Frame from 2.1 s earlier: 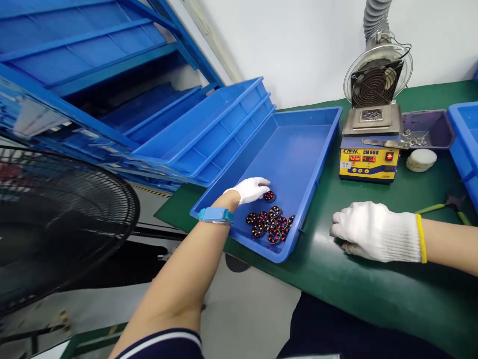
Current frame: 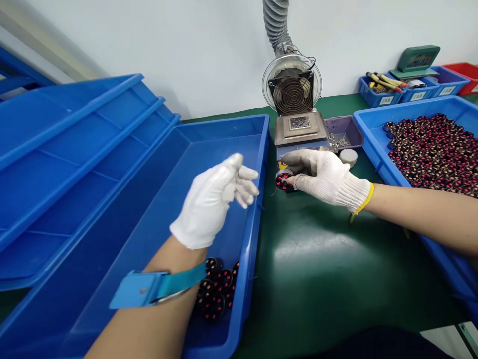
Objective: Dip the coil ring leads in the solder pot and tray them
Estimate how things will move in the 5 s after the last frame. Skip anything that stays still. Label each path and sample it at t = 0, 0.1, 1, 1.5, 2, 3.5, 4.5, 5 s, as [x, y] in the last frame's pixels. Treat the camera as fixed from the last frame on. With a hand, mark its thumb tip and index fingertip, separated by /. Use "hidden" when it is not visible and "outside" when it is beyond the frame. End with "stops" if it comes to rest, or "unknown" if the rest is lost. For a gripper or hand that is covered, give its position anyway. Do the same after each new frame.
black and red coil ring: [284, 182] [283, 182] [286, 174] [289, 163] hidden [292, 136] [309, 92] [315, 85]
left hand: [247, 163]/[257, 180] [262, 162]/[269, 182] [285, 183]/[270, 199] [249, 169]/[272, 186] [316, 224]/[309, 224] [302, 185]/[299, 182] [314, 203]/[310, 198] [314, 203]/[308, 198]
right hand: [289, 180]/[277, 161] [289, 182]/[277, 162] [291, 174]/[281, 154] [296, 160]/[287, 139] [299, 102]/[290, 93] [291, 138]/[290, 135] [306, 103]/[310, 98] [321, 86]/[322, 92]

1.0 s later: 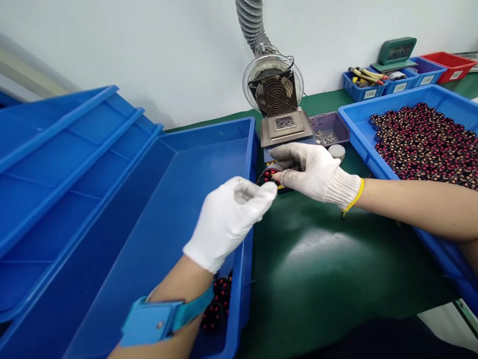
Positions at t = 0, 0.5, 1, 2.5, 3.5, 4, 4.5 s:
black and red coil ring: [272, 177] [275, 165] hidden [276, 138] [290, 92] [295, 85] hidden
left hand: [271, 185]/[257, 203] [229, 175]/[258, 189] [307, 223]/[302, 224] [289, 186]/[287, 183] [304, 202]/[301, 198] [303, 203]/[299, 198] [310, 197]/[293, 196]
right hand: [276, 175]/[266, 157] [281, 161]/[270, 141] [281, 102]/[271, 95] [275, 139]/[274, 137] [288, 104]/[293, 98] [301, 85]/[303, 91] [371, 127]/[369, 126]

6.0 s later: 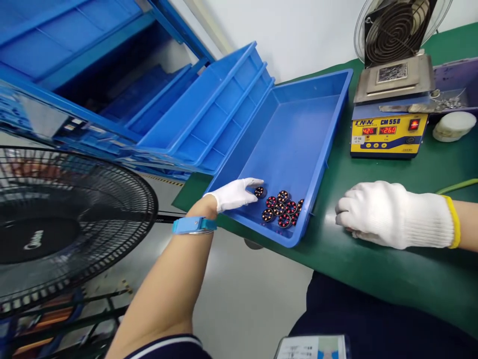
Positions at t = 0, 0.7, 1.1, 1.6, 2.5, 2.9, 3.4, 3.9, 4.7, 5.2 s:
black and red coil ring: [259, 191] [348, 133] [357, 143] [358, 153] [367, 131] [367, 131] [369, 125] [367, 127] hidden hidden
left hand: [262, 199]/[267, 183] [348, 128]/[357, 126] [364, 144]/[350, 152] [369, 141]/[360, 162] [364, 137]/[352, 144] [340, 109]/[340, 127] [329, 98]/[344, 134] [324, 102]/[326, 122] [383, 171]/[357, 184] [381, 184]/[358, 191]
right hand: [356, 225]/[357, 224] [352, 147]/[350, 110] [362, 149]/[347, 136] [368, 152]/[351, 140] [372, 138]/[367, 118] [373, 132]/[370, 115] [373, 126]/[374, 113] [374, 129]/[369, 111] [420, 25]/[409, 11] [410, 40]/[398, 31]

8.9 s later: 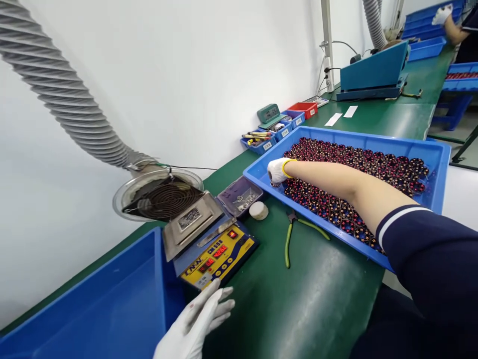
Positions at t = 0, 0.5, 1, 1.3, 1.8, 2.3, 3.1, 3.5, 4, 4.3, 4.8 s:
black and red coil ring: hidden hidden outside outside outside [165, 320] [173, 341] [178, 331] [165, 335] [173, 331] [168, 331]
left hand: [217, 292]/[216, 284] [214, 290]/[213, 283] outside outside outside [176, 322]/[179, 299] [207, 323]/[189, 299] [205, 322]/[205, 312] [201, 322]/[198, 339] outside/[156, 353] [189, 350]/outside

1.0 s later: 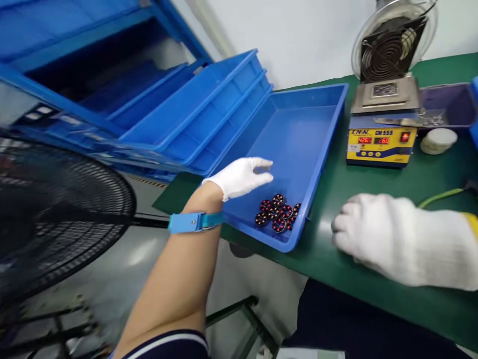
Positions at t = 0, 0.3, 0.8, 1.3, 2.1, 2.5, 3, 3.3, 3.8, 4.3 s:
black and red coil ring: [265, 205] [265, 205] [266, 179] [375, 128] [359, 147] [364, 145] [367, 138] [368, 141] [370, 137] [373, 135]
left hand: [279, 176]/[276, 164] [264, 197]/[264, 186] [271, 178]/[271, 176] [358, 140]/[358, 131] [356, 162]/[360, 138] [356, 161]/[353, 156] [365, 157]/[349, 163] [348, 157]/[341, 144] [352, 162]/[333, 170] unknown

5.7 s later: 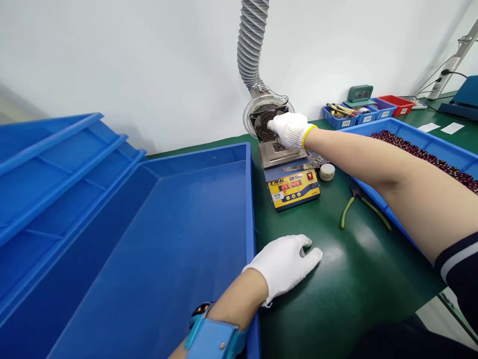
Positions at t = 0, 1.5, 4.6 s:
left hand: [323, 251]/[314, 250] [302, 207]/[293, 200] [200, 345]/[186, 313]
right hand: [286, 139]/[275, 131] [281, 142]/[280, 141] [323, 276]/[301, 252]

